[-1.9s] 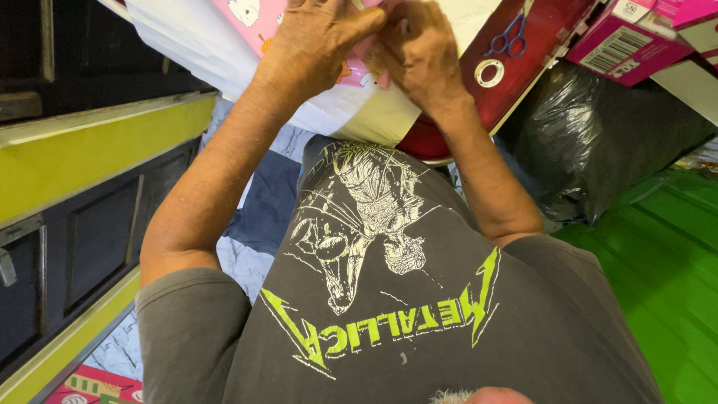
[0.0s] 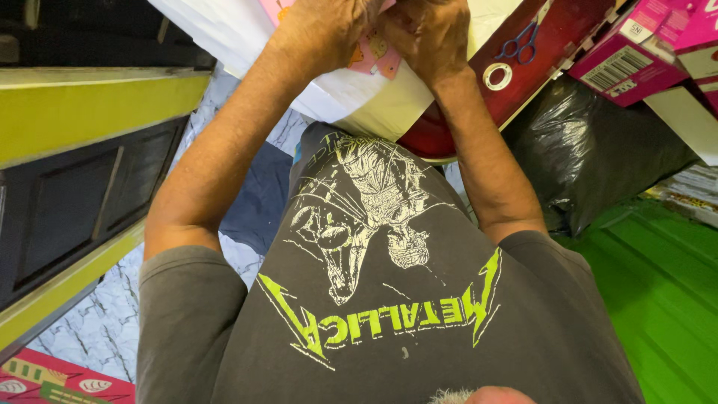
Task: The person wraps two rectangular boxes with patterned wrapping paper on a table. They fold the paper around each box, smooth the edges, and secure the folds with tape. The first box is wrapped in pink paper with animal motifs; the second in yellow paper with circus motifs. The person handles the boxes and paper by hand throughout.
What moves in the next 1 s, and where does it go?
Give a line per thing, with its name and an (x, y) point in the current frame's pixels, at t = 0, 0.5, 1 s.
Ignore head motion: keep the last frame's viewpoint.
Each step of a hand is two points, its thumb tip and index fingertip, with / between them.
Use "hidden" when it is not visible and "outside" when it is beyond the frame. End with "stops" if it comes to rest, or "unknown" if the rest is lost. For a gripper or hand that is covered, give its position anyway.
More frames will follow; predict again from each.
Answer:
right hand: (388, 18)/(391, 12) (381, 18)/outside (381, 24)/(386, 6)

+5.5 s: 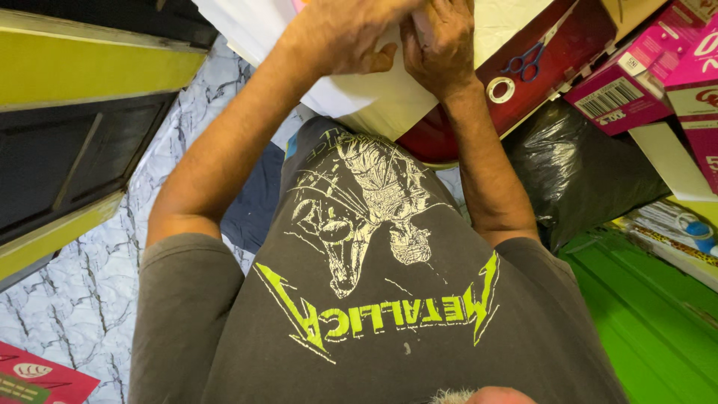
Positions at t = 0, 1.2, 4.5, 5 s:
right hand: (409, 17)/(407, 9) (410, 20)/outside unknown

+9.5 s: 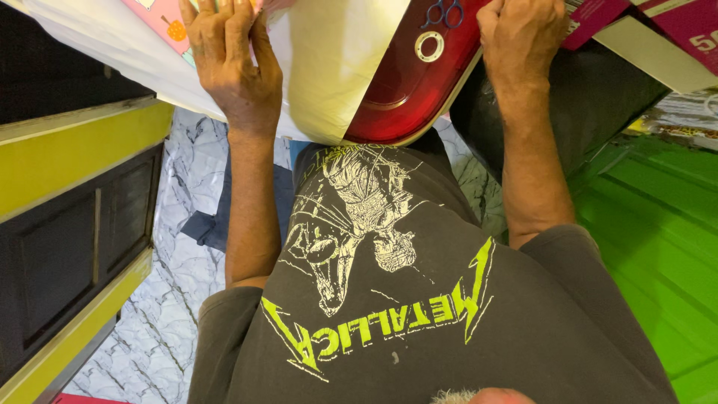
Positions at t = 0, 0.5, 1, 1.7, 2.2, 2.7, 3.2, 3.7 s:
box wrapped in pink animal-print paper: (179, 17) (184, 17) (186, 11) (186, 12) (187, 9) (186, 12) (185, 18) (187, 40)
right hand: (506, 10)/(509, 24) (510, 15)/(513, 20) (503, 13)/(509, 17) (503, 11)/(503, 31) (493, 2)/(506, 7) (507, 0)/(511, 19) outside/(560, 23) (375, 5)/(374, 10)

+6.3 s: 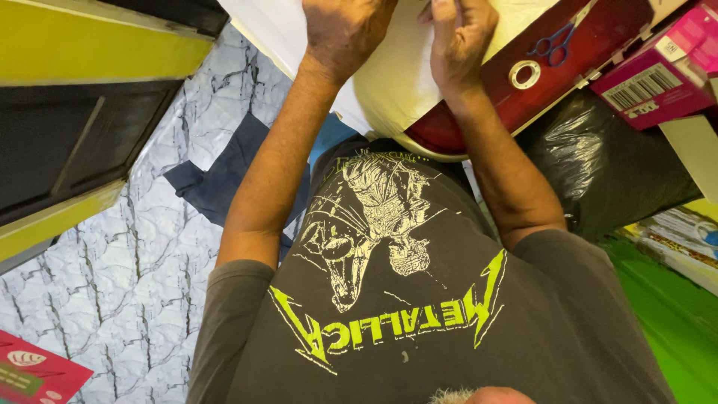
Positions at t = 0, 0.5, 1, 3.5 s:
right hand: outside/(427, 4) outside/(407, 1) outside/(408, 4) outside

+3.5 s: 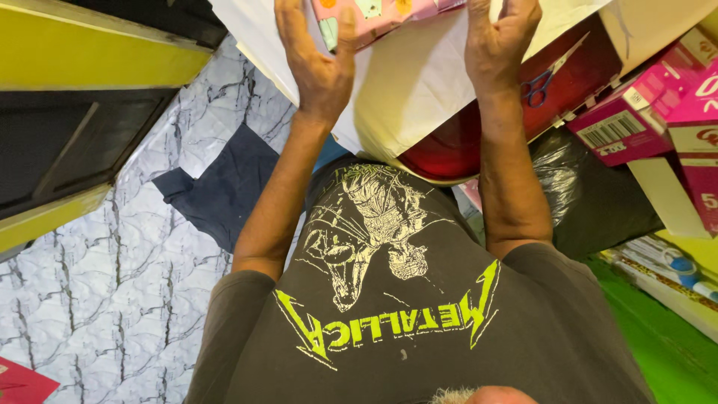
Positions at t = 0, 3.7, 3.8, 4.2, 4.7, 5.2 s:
box wrapped in pink animal-print paper: (387, 11) (400, 15) (401, 14) (415, 28) (403, 26) (403, 13)
left hand: (348, 18)/outside outside outside outside outside outside

